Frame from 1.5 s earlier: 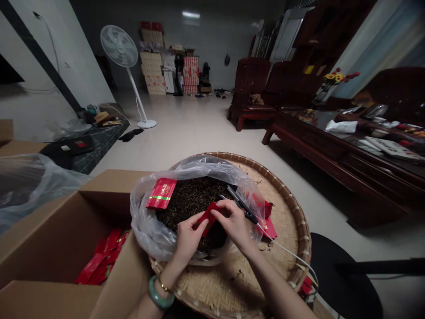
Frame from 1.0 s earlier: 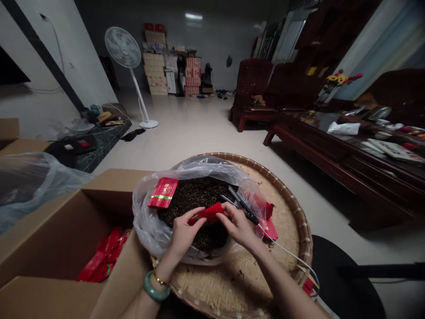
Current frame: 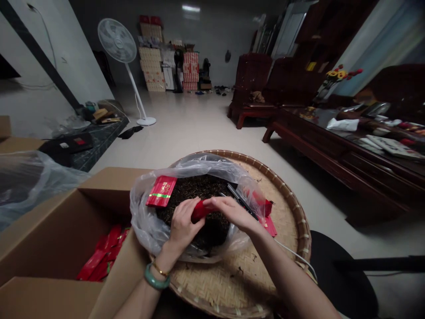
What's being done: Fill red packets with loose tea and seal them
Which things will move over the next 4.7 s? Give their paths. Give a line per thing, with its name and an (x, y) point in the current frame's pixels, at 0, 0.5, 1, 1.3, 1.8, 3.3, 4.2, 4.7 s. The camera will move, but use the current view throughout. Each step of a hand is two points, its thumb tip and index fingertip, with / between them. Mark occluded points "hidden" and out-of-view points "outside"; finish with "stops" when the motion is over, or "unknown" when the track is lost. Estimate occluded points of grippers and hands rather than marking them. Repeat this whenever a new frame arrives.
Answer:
red tea packet with green stripe: (200, 210) (192, 207) (194, 209) stops
handful of loose tea leaves: hidden hidden hidden (217, 205) (218, 205) (202, 196) (196, 195) (194, 194)
left hand: (201, 213)/(202, 199) (195, 210)/(190, 194) (196, 213)/(193, 197) (196, 212)/(195, 199) (196, 211)/(195, 200) (192, 206)/(197, 203) stops
right hand: (212, 198)/(205, 208) (208, 223)/(201, 206) (211, 216)/(205, 209) (214, 210)/(210, 202) (223, 193)/(212, 196) (206, 201)/(196, 201) (201, 200)/(193, 193) (203, 194)/(191, 186)

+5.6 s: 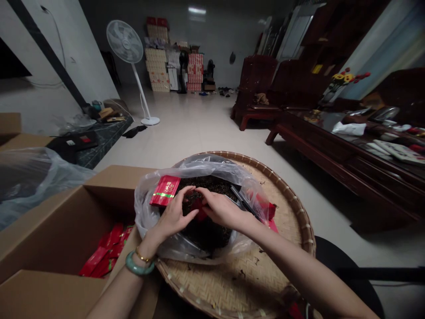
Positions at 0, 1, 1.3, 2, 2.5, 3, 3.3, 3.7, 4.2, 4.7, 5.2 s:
red tea packet with green stripe: (200, 212) (202, 205) (203, 207) (203, 209) (205, 210) (204, 211) (205, 210) (203, 212) (204, 214) (207, 215) (210, 220)
left hand: (196, 210)/(196, 188) (199, 204)/(201, 200) (198, 207)/(201, 205) (196, 210)/(201, 210) (198, 209)/(203, 208) (197, 209)/(202, 208) (199, 209)/(202, 208) (199, 210)/(202, 210) (199, 210)/(201, 210) (210, 210)/(209, 203) (210, 205)/(209, 209)
right hand: (204, 210)/(195, 192) (215, 196)/(210, 197) (218, 217)/(209, 206) (222, 203)/(220, 199) (211, 196)/(204, 196) (209, 204)/(202, 197) (209, 202)/(199, 190) (203, 210)/(205, 211) (207, 214)/(207, 215) (210, 204)/(212, 206) (213, 205)/(216, 207)

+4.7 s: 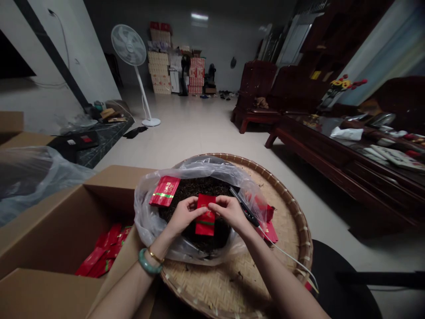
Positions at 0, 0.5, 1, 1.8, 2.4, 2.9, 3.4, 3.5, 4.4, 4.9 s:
red tea packet with green stripe: (206, 215) (207, 220) (204, 225) (205, 221) (206, 221) (207, 222) (207, 220) (208, 219) (207, 215) (211, 220)
black handheld heat sealer: (246, 208) (246, 208) (246, 208) (236, 200) (229, 206) (220, 199) (223, 198) (222, 199) (236, 197) (246, 209)
left hand: (208, 210)/(207, 204) (208, 205)/(207, 209) (214, 219)/(212, 214) (218, 218)/(215, 212) (221, 220)/(219, 213) (220, 220)/(216, 217) (219, 218)/(217, 213) (220, 218)/(217, 214) (218, 217)/(215, 212) (219, 211)/(217, 208)
right hand: (208, 204)/(211, 206) (212, 205)/(214, 208) (209, 207)/(210, 209) (232, 205)/(234, 191) (227, 218)/(222, 199) (219, 207)/(214, 199) (222, 206)/(218, 198) (220, 206)/(216, 200) (231, 204)/(230, 195) (216, 203)/(218, 209)

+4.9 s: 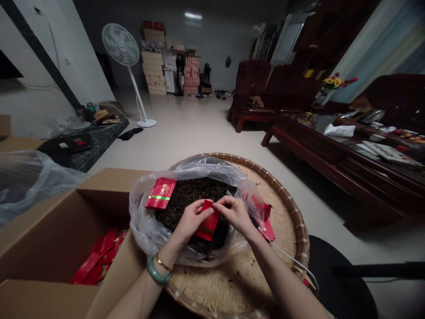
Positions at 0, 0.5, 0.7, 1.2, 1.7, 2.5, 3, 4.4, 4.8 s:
red tea packet with green stripe: (209, 221) (216, 212) (209, 194) (75, 255) hidden hidden hidden hidden hidden
red tea packet with green stripe: (161, 193) (161, 193) (161, 193) (165, 187) (166, 193) (203, 220) (203, 221) (204, 225) (206, 227)
left hand: (215, 212)/(214, 209) (198, 198)/(205, 198) (185, 199)/(187, 191) (170, 192)/(166, 186) (173, 194)/(165, 186) (204, 212)/(207, 212) (205, 213)/(208, 215) (201, 220)/(205, 220) (194, 213)/(203, 209)
right hand: (213, 204)/(215, 209) (223, 201)/(229, 206) (219, 187)/(222, 188) (208, 202)/(208, 201) (208, 212)/(206, 210) (211, 208)/(206, 200) (212, 211)/(206, 203) (211, 224)/(204, 223) (213, 220)/(201, 222)

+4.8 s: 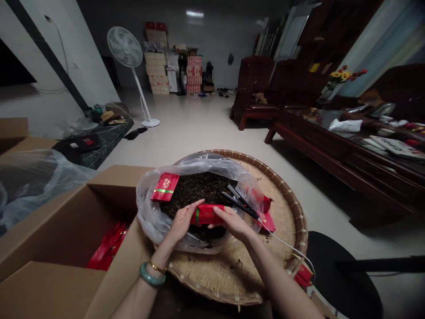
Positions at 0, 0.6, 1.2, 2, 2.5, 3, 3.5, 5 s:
red tea packet with green stripe: (207, 214) (203, 201) (196, 195) (195, 193) (193, 190) stops
handful of loose tea leaves: hidden hidden hidden hidden (211, 192) (210, 187) (211, 181) (216, 174)
left hand: (196, 203)/(204, 200) (200, 207)/(204, 190) (199, 201)/(195, 189) (196, 195)/(196, 182) (193, 184)/(191, 187) (192, 189)/(189, 190) (192, 188)/(194, 192) (194, 191)/(193, 194)
right hand: (213, 208)/(203, 211) (216, 189)/(203, 197) (217, 232)/(211, 220) (214, 215)/(208, 209) (214, 186)/(212, 185) (205, 191)/(204, 184) (211, 177)/(214, 172) (220, 164)/(212, 164)

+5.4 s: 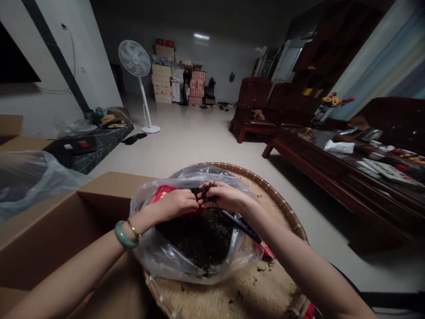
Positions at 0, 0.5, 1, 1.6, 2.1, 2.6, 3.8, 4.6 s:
red tea packet with green stripe: (198, 207) (196, 208) (198, 207) (195, 209) (195, 208) (194, 211) (198, 210) (209, 216)
handful of loose tea leaves: (206, 191) (206, 194) (205, 196) (199, 196) hidden hidden hidden hidden
left hand: (197, 208)/(200, 211) (199, 207)/(200, 209) (198, 209)/(199, 209) (194, 209)/(195, 207) (193, 209)/(194, 207) (196, 205)/(195, 205) (199, 203)/(201, 196) (221, 221)/(218, 213)
right hand: (205, 197)/(201, 189) (206, 206)/(198, 194) (208, 202)/(200, 195) (202, 203)/(196, 198) (202, 200)/(191, 199) (201, 207)/(201, 211) (202, 205)/(203, 207) (216, 204)/(214, 197)

